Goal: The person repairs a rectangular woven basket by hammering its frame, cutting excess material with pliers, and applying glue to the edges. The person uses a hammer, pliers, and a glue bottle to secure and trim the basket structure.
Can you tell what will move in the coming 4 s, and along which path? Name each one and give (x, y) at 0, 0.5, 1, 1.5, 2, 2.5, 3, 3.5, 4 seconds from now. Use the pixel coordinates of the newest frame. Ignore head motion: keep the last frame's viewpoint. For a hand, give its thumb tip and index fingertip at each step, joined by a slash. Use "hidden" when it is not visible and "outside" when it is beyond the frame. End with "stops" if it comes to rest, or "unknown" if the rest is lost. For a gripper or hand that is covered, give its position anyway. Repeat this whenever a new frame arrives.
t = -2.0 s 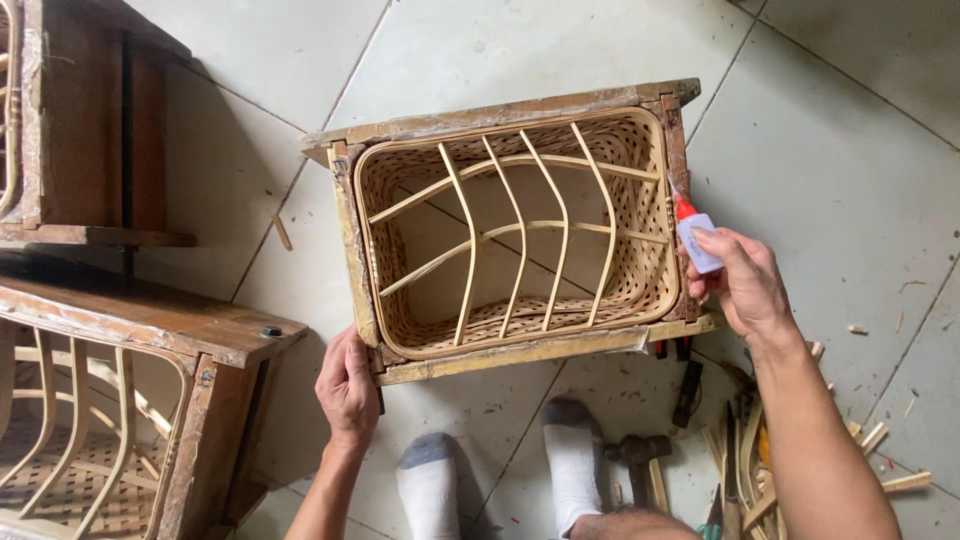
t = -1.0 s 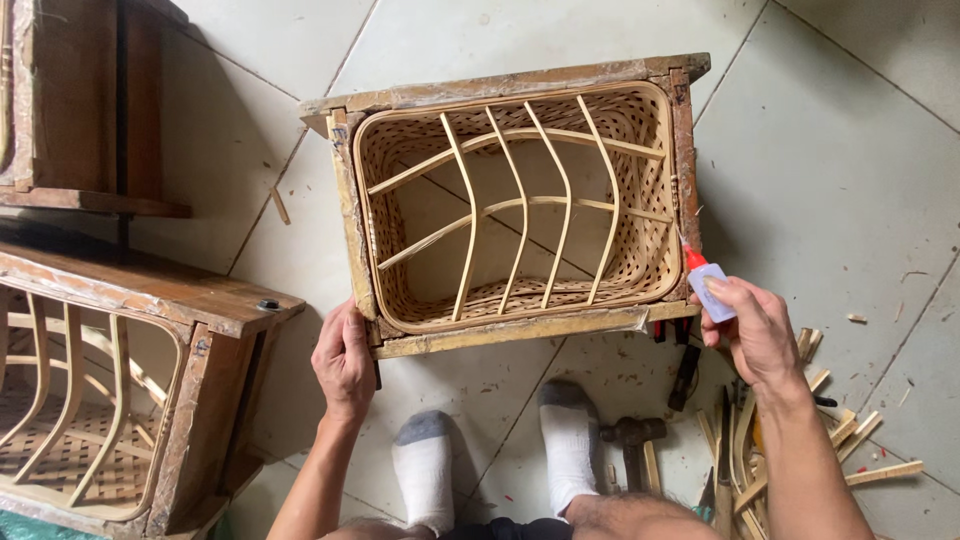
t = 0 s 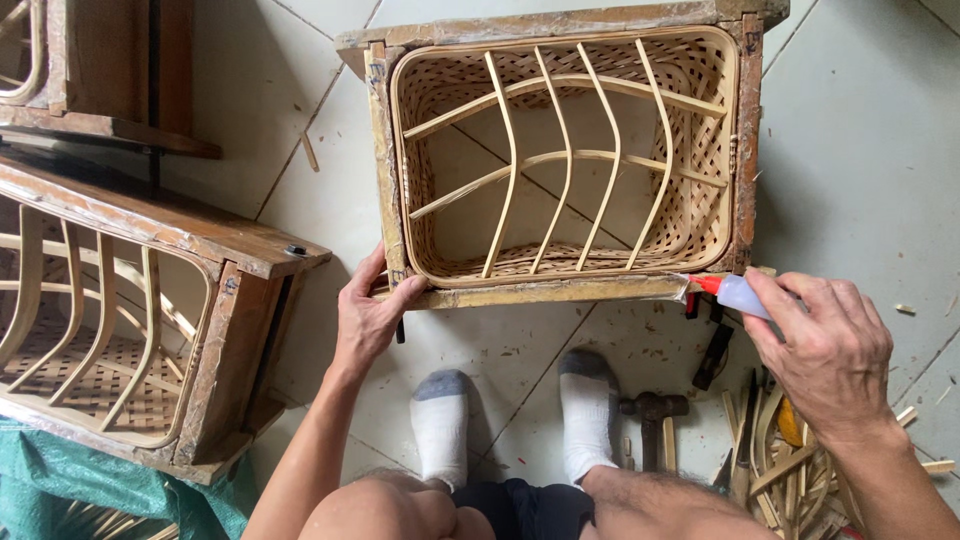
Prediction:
woven basket in wooden frame: (564, 158) (566, 160) (566, 162) (558, 160) (548, 161) (545, 166) (525, 172) (517, 179) (510, 186)
glue bottle with red cap: (739, 294) (702, 295) (670, 297) (638, 300) (609, 306) (592, 308) (550, 310) (528, 311) (457, 230)
left hand: (420, 281)/(392, 236) (423, 283)/(394, 237) (425, 287)/(394, 239) (425, 288)/(391, 240) (427, 292)/(388, 244) (428, 294)/(388, 247) (415, 290)/(387, 252) (407, 289)/(388, 250) (389, 288)/(384, 256)
right hand: (748, 317)/(755, 274) (717, 316)/(717, 274) (685, 317)/(682, 278) (654, 322)/(649, 280) (624, 330)/(619, 286) (606, 330)/(596, 284) (570, 331)/(553, 291) (549, 335)/(531, 293) (478, 225)/(450, 203)

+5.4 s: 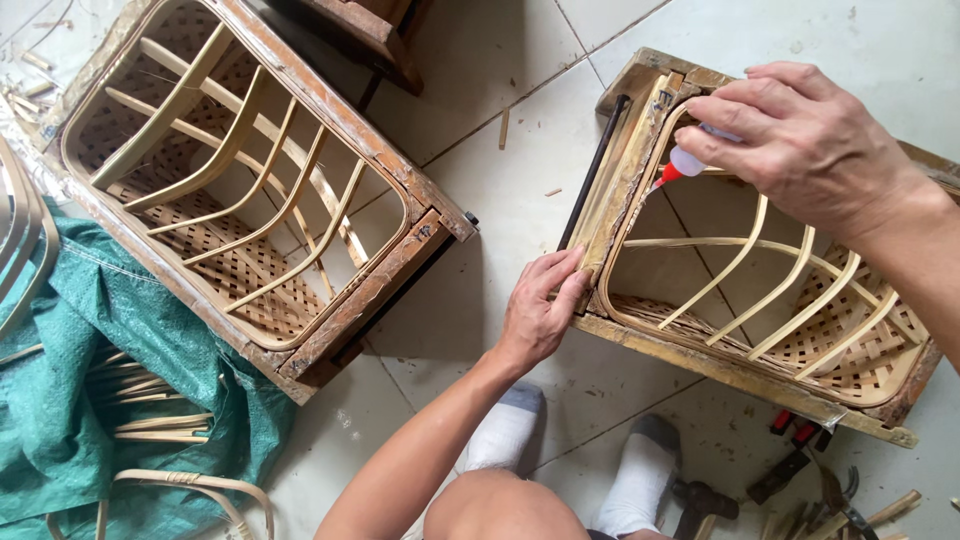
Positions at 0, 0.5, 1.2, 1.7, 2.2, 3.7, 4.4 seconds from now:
woven basket in wooden frame: (773, 247) (771, 257) (755, 267) (756, 263) (763, 264) (723, 265) (705, 271)
glue bottle with red cap: (690, 158) (709, 110) (885, 184) (863, 161) (844, 152) (935, 399) (959, 393)
left hand: (582, 278)/(580, 248) (577, 276)/(578, 249) (565, 274)/(571, 251) (565, 273)/(571, 250) (566, 276)/(573, 251) (585, 75)/(556, 97) (618, 54)/(597, 92)
right hand: (719, 148)/(690, 129) (739, 87)/(711, 76) (865, 210)/(901, 173) (852, 171)/(876, 159) (847, 164)/(867, 153) (918, 383)/(946, 395) outside/(911, 299)

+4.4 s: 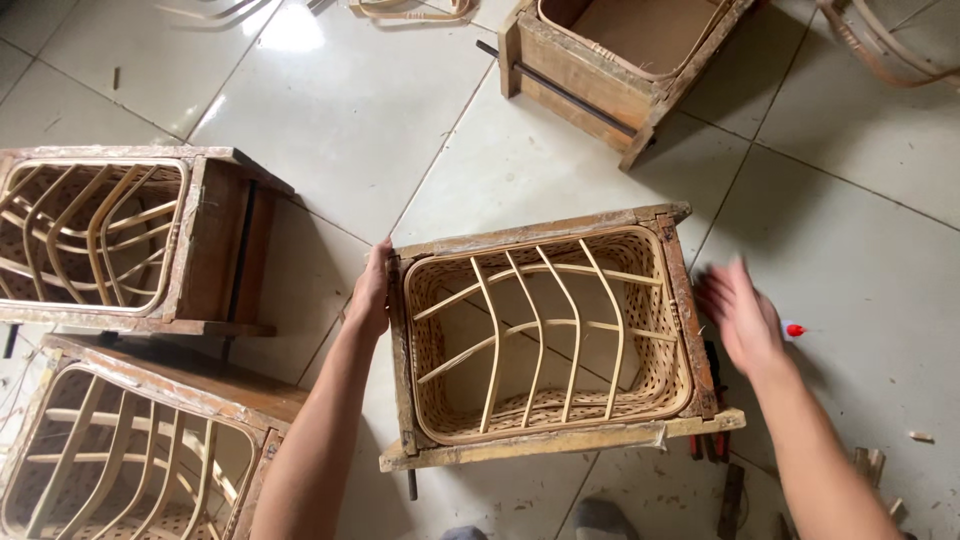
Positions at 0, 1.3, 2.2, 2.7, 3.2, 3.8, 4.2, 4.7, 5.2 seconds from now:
woven basket in wooden frame: (547, 337) (566, 320) (517, 286) (516, 305) (511, 297) (527, 306) (548, 309) (553, 305) (562, 298)
knife with wooden handle: hidden hidden hidden hidden outside outside outside outside (630, 507)
left hand: (385, 240)/(405, 259) (344, 237)/(371, 234) (455, 379)/(392, 343) (510, 475)/(484, 413) (552, 479)/(550, 424) (553, 479)/(549, 422) (576, 485)/(558, 434) (582, 464)/(589, 435) (587, 465)/(603, 420)
right hand: (740, 261)/(723, 269) (586, 522)/(609, 502) (630, 326)/(649, 338) (682, 471)/(687, 442) (802, 518)/(804, 512) outside outside outside/(671, 475) (693, 514)/(667, 452)

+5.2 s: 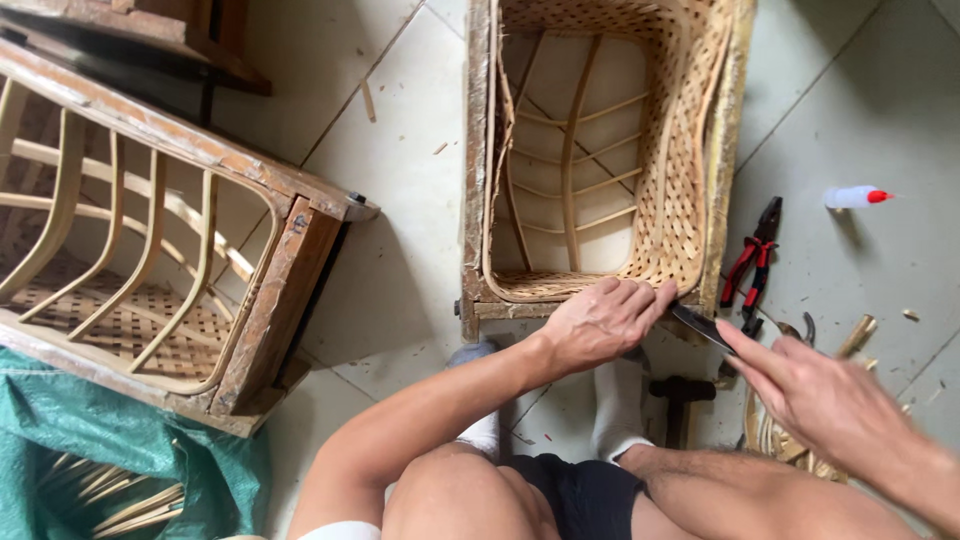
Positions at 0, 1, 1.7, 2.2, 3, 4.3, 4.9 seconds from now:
woven basket in wooden frame: (603, 150) (580, 145) (561, 150) (567, 149) (541, 139) (561, 147) (586, 153)
knife with wooden handle: (758, 360) (524, 362) (528, 355) (516, 397) (421, 107) outside outside
left hand: (634, 321)/(670, 278) (477, 279)/(453, 235) (492, 287)/(440, 233) (494, 286)/(442, 231) (488, 256)/(462, 208) (513, 221)/(420, 171) (482, 135)/(445, 96)
right hand: (736, 373)/(718, 317) (554, 366)/(538, 316) (562, 354)/(559, 320) (562, 396)/(546, 332) (516, 120)/(483, 106) outside outside

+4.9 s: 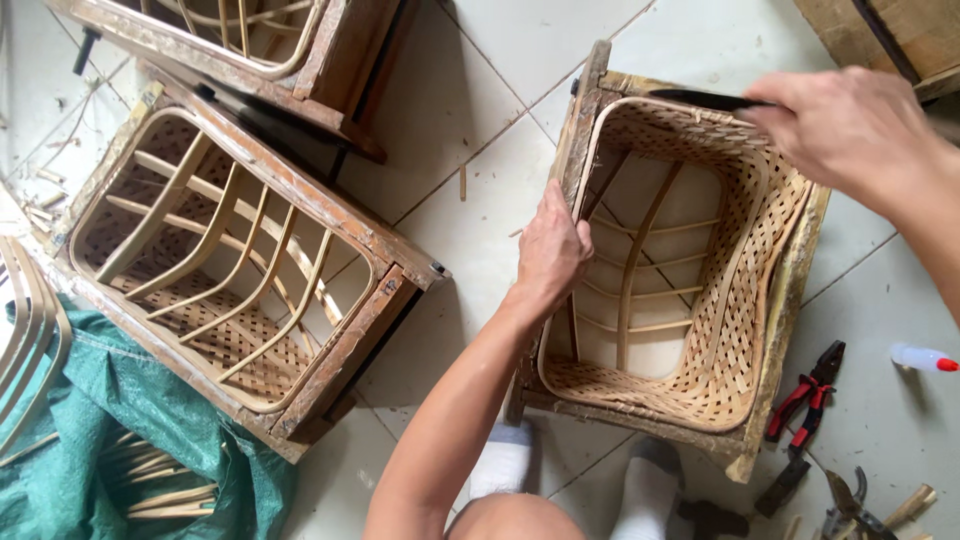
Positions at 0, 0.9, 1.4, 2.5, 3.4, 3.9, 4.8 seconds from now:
woven basket in wooden frame: (675, 262) (670, 254) (664, 255) (653, 259) (641, 267) (637, 263) (654, 269)
knife with wooden handle: (780, 108) (740, 58) (945, 150) (895, 284) (837, 329) (959, 429) (871, 341)
left hand: (577, 223)/(550, 182) (572, 223)/(537, 166) (646, 187)/(615, 104) (721, 139)/(752, 70) (775, 343)/(714, 256) (774, 342)/(720, 259) (552, 239)/(531, 226)
right hand: (745, 112)/(750, 108) (719, 65)/(727, 58) (899, 149)/(906, 137) (876, 248)/(865, 252) (799, 279)/(784, 279) (944, 391)/(928, 360) (831, 320)/(824, 277)

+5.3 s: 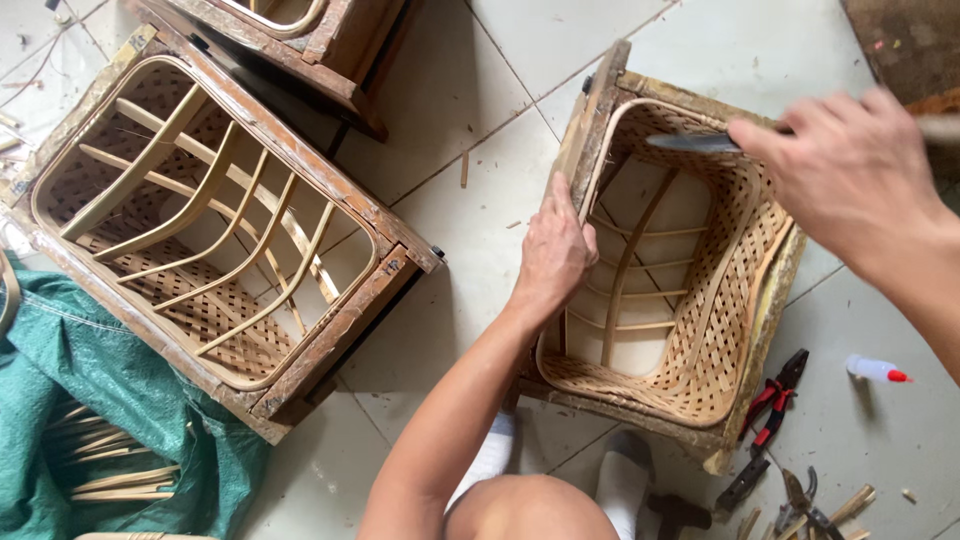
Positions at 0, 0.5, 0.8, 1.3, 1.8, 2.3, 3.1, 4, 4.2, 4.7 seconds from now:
woven basket in wooden frame: (667, 258) (656, 256) (658, 254) (679, 259) (697, 265) (673, 263) (667, 246) (700, 278) stops
knife with wooden handle: (780, 138) (838, 235) (871, 289) (923, 375) (803, 519) outside outside hidden hidden hidden
scissors with teal handles: hidden hidden hidden hidden hidden hidden outside outside outside (692, 428)
left hand: (579, 229)/(549, 175) (587, 231)/(550, 169) (587, 233)/(553, 172) (602, 228)/(557, 170) (605, 418)/(628, 380) (598, 424)/(626, 376) (593, 416)/(626, 377) (567, 412)/(596, 387) (575, 413)/(596, 385) (575, 406)/(595, 380)
right hand: (778, 139)/(738, 123) (681, 72)/(691, 75) (637, 29)/(636, 28) (902, 341)/(908, 345) (797, 509)/(805, 504) (776, 522)/(801, 520) outside outside (716, 530)/(756, 520) (673, 453)/(711, 421)

